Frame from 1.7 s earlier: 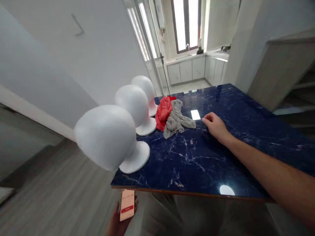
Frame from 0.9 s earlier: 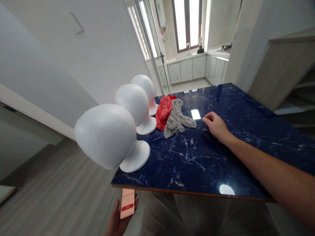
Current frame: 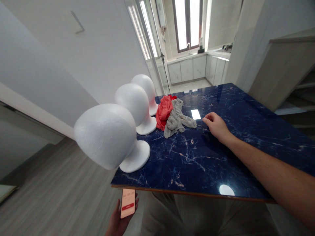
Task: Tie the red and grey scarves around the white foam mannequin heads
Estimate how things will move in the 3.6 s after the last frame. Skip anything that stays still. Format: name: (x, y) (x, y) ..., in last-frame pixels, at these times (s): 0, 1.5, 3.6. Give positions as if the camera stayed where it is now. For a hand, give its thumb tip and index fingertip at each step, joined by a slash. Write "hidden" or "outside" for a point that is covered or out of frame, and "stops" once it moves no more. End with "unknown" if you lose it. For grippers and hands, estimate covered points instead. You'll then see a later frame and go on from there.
left hand: (120, 202)/(130, 192) (121, 194)/(128, 185) unknown

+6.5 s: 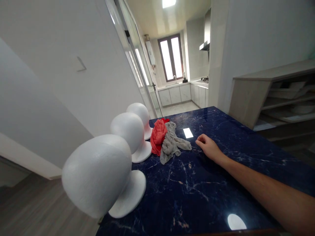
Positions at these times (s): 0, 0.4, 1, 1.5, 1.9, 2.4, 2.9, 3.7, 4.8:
white foam mannequin head: (102, 177) (102, 177) (160, 151) (195, 135) (187, 128) (209, 117) (192, 133) stops
light coral-red scarf: (158, 136) (158, 136) (158, 136) (158, 136) (158, 136) (158, 136) (158, 136) (159, 130) (187, 94)
right hand: (196, 141)/(197, 142) (197, 140)/(198, 141) (202, 136)/(202, 137) (205, 132)/(205, 135) (198, 140)/(193, 135) (200, 133)/(210, 124) (189, 150)/(198, 135) (205, 143)/(201, 134) (226, 122)/(237, 53)

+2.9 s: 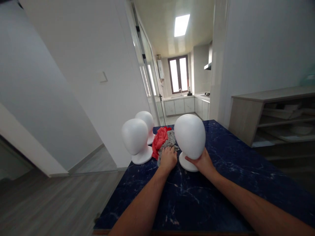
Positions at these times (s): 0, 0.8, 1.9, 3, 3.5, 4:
light coral-red scarf: (159, 142) (161, 136) (178, 111) (212, 145) (207, 162) (205, 166)
left hand: (176, 152)/(175, 148) (164, 146)/(160, 143) outside/(195, 18) (158, 115)/(161, 114) (167, 157)/(169, 151) (191, 169)/(198, 167)
right hand: (186, 157)/(196, 144) (202, 152)/(199, 144) (198, 128)/(211, 90) (203, 128)/(205, 129) unknown

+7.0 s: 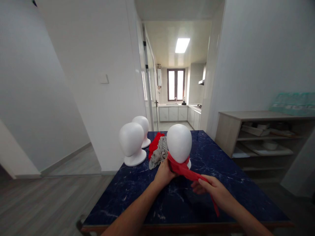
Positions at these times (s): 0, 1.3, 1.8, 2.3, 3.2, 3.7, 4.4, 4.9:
white foam mannequin head: (179, 146) (180, 146) (193, 135) (201, 128) stops
white foam mannequin head: (132, 142) (132, 142) (132, 142) (132, 142) (132, 142) (131, 141) (179, 149) (180, 152)
light coral-red scarf: (186, 171) (191, 164) (203, 147) (207, 141) (211, 140) stops
right hand: (198, 180)/(192, 183) (178, 162)/(183, 152) unknown

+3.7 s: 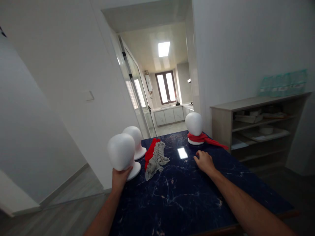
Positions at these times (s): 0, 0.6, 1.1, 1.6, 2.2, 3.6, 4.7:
white foam mannequin head: (123, 155) (173, 154) stops
deep red scarf: (150, 151) (150, 151) (150, 151) (151, 149) (140, 146) outside (157, 155)
left hand: (132, 166)/(126, 163) (183, 171)/(170, 159) (158, 175)/(153, 165) (152, 159)/(152, 158) (128, 135)/(125, 133) unknown
right hand: (195, 156)/(197, 156) (196, 156)/(197, 156) (196, 156)/(196, 156) (197, 156)/(197, 156) (197, 155)/(197, 155) outside (183, 132)/(185, 141)

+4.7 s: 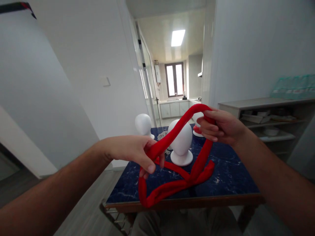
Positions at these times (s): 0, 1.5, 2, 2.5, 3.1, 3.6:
deep red scarf: (180, 128) (193, 108) (197, 142) (192, 158) (194, 158) (187, 161)
left hand: (158, 173)/(168, 165) (145, 98)/(145, 97) (154, 123)/(155, 124) (181, 165)/(187, 165) (189, 164)/(185, 152) (182, 159)/(180, 156)
right hand: (201, 113)/(201, 120) (216, 105)/(218, 110) (192, 128)/(194, 129) (188, 150)/(189, 152) (182, 159)/(180, 160) (196, 159)/(191, 157)

